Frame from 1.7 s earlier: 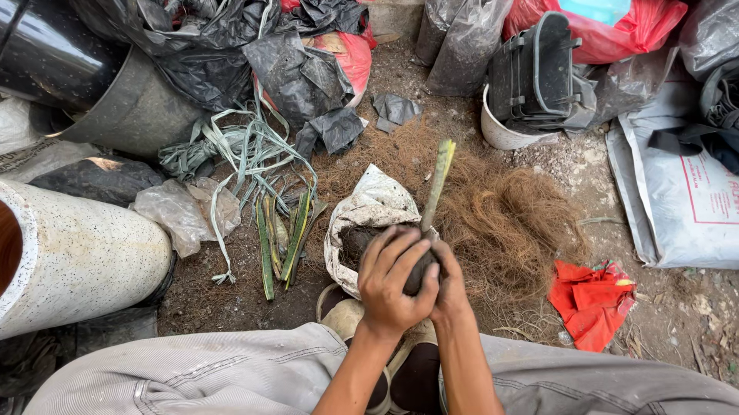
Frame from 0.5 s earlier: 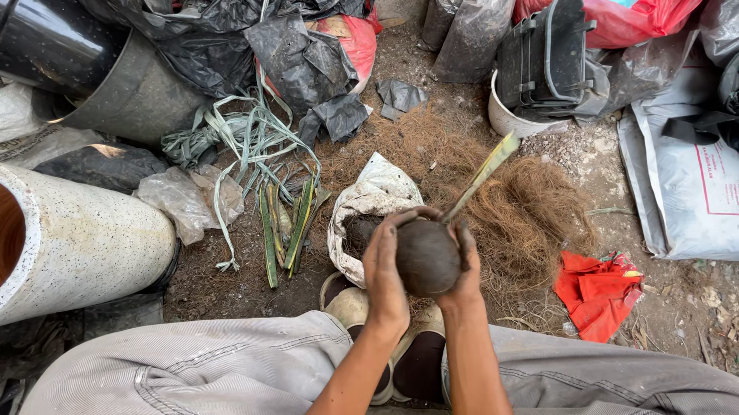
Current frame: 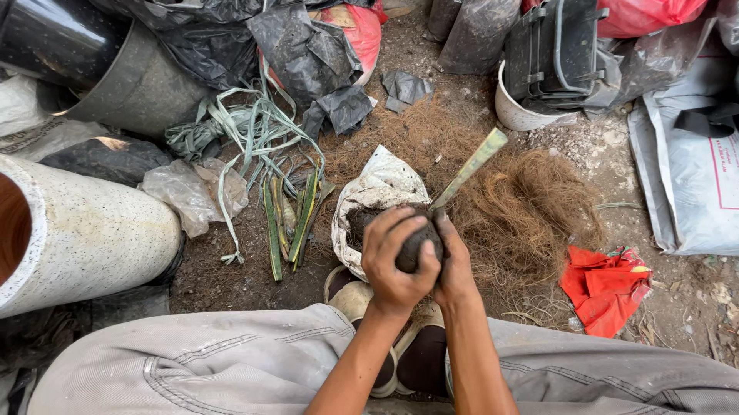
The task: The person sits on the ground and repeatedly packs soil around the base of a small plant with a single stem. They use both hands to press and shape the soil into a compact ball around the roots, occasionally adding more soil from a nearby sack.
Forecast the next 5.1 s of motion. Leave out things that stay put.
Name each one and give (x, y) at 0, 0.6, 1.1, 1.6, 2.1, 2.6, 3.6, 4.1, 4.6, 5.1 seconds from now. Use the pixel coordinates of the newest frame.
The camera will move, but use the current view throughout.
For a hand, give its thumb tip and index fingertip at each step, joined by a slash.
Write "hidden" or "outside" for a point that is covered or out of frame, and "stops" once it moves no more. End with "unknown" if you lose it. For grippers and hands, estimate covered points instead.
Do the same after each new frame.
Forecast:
soil ball with green plant stem: (416, 243) (422, 244) (425, 236) (425, 229) (418, 227) (412, 222) (423, 217) (412, 218) (420, 219) (423, 227)
left hand: (429, 243)/(417, 221) (412, 230)/(409, 209) (418, 232)/(410, 202) (422, 228)/(409, 198) (417, 227)/(399, 196) (405, 216)/(390, 192) (412, 217)/(401, 188) (410, 220)/(387, 191) (422, 239)/(393, 193) (422, 238)/(402, 197)
right hand: (444, 219)/(422, 215) (448, 229)/(428, 207) (455, 212)/(427, 203) (461, 210)/(434, 201) (449, 218)/(440, 201) (426, 242)/(427, 203) (453, 227)/(442, 199) (453, 213)/(436, 196) (466, 213)/(442, 197) (459, 210)/(435, 195)

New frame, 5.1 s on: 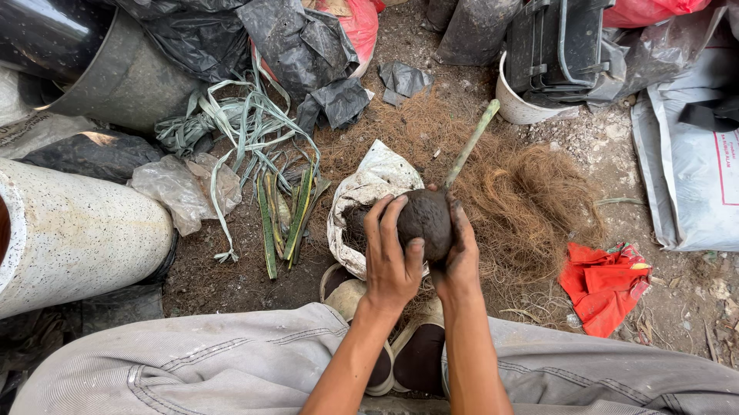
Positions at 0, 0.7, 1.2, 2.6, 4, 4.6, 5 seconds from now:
soil ball with green plant stem: (421, 225) (413, 241) (415, 239) (414, 249) (411, 239) (436, 241) (427, 247)
left hand: (420, 236)/(400, 195) (395, 240)/(396, 213) (427, 248)/(419, 221) (438, 253)/(436, 240) (444, 246)/(429, 229) (460, 257)/(434, 212) (437, 247)/(432, 224)
right hand: (458, 207)/(433, 192) (473, 210)/(419, 202) (462, 209)/(421, 206) (441, 219)/(422, 212) (444, 225)/(419, 208) (478, 212)/(435, 200) (467, 214)/(432, 216)

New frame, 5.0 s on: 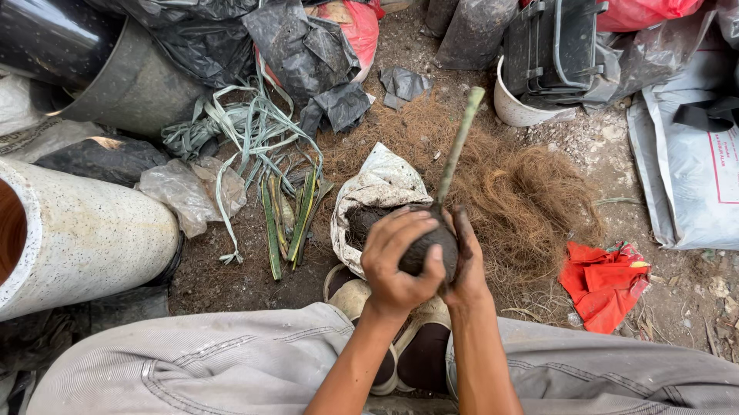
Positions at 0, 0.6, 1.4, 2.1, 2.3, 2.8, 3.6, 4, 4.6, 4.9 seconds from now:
soil ball with green plant stem: (426, 247) (434, 255) (424, 254) (425, 248) (420, 252) (418, 243) (429, 272) (422, 272) (424, 268) (423, 263)
left hand: (435, 246)/(430, 223) (452, 267)/(441, 237) (430, 261)/(427, 236) (423, 240)/(418, 211) (415, 238)/(415, 219) (379, 227)/(397, 210) (414, 267)/(423, 236) (419, 265)/(423, 240) (439, 268)/(443, 251) (424, 266)/(427, 241)
right hand: (465, 213)/(430, 216) (463, 220)/(438, 218) (455, 218)/(428, 216) (457, 226)/(436, 212) (443, 227)/(427, 207) (465, 227)/(428, 221) (474, 239)/(434, 238) (447, 241)/(421, 234) (455, 241)/(429, 237) (461, 243)/(430, 230)

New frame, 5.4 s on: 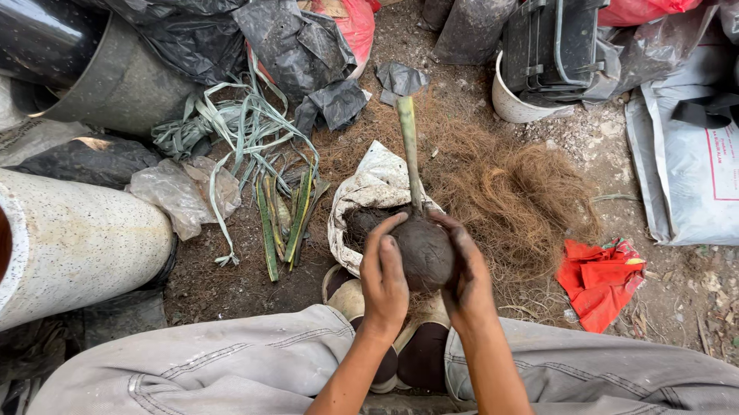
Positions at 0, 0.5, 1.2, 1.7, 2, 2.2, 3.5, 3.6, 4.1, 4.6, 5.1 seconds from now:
soil ball with green plant stem: (421, 252) (433, 249) (421, 251) (414, 247) (411, 242) (417, 242) (364, 232) (356, 228) (357, 230) (354, 227) (362, 228)
left hand: (386, 242)/(401, 220) (409, 240)/(422, 214) (397, 254)/(412, 224) (383, 238)/(397, 215) (404, 237)/(392, 202) (403, 234)/(403, 204) (322, 216)/(343, 208) (313, 215)/(338, 203) (313, 220)/(334, 204) (308, 223)/(327, 211) (317, 220)/(343, 204)
right hand: (462, 235)/(436, 219) (479, 231)/(446, 224) (447, 240)/(434, 216) (445, 236)/(428, 217) (423, 264)/(426, 215) (465, 238)/(438, 214) (453, 221)/(433, 209) (427, 226)/(423, 219) (405, 232)/(436, 207) (411, 217)/(423, 204) (407, 268)/(426, 242)

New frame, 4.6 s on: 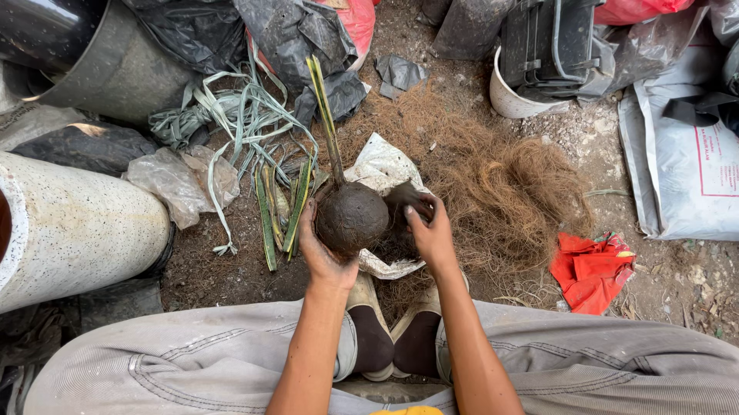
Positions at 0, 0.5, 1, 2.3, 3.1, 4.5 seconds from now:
soil ball with green plant stem: (351, 218) (359, 219) (357, 218) (359, 221) (359, 221) (374, 218)
clump of dark wet soil: (409, 203) (411, 210) (411, 210) (418, 229) (422, 210) (419, 211)
left hand: (306, 214)/(324, 203) (314, 210)/(340, 196) (315, 211)/(339, 198) (316, 210)/(338, 196) (316, 214)/(343, 199) (318, 218)/(346, 191)
right hand: (407, 209)/(419, 197) (402, 260)/(421, 235) (401, 264)/(423, 239) (430, 222)/(433, 220) (452, 200)/(444, 199) (418, 208)/(421, 200)

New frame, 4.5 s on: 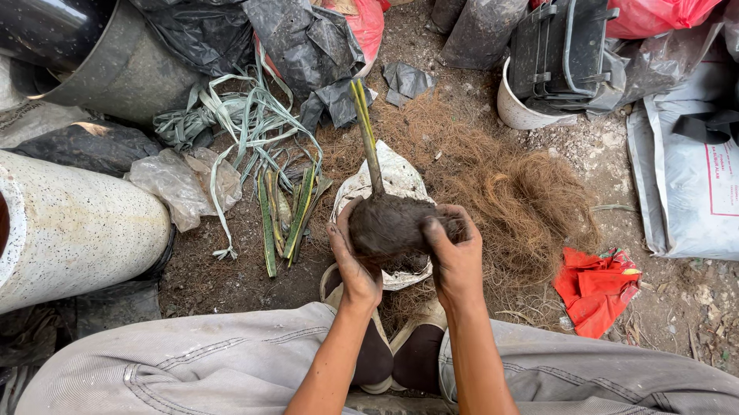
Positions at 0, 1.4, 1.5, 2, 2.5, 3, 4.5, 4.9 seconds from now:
soil ball with green plant stem: (383, 229) (406, 230) (409, 233) (410, 234) (407, 238) (416, 236) (392, 225) (395, 231)
left hand: (327, 228)/(355, 200) (372, 215)/(378, 200) (367, 216)/(381, 201) (388, 222)/(365, 193) (383, 219)/(379, 201) (389, 223)/(389, 202) (377, 229)/(359, 192) (374, 230)/(366, 198)
right hand: (429, 222)/(432, 213) (438, 229)/(418, 217) (441, 233)/(421, 216) (440, 237)/(417, 223) (432, 243)/(417, 221) (459, 229)/(433, 218) (434, 230)/(432, 211) (437, 225)/(429, 204)

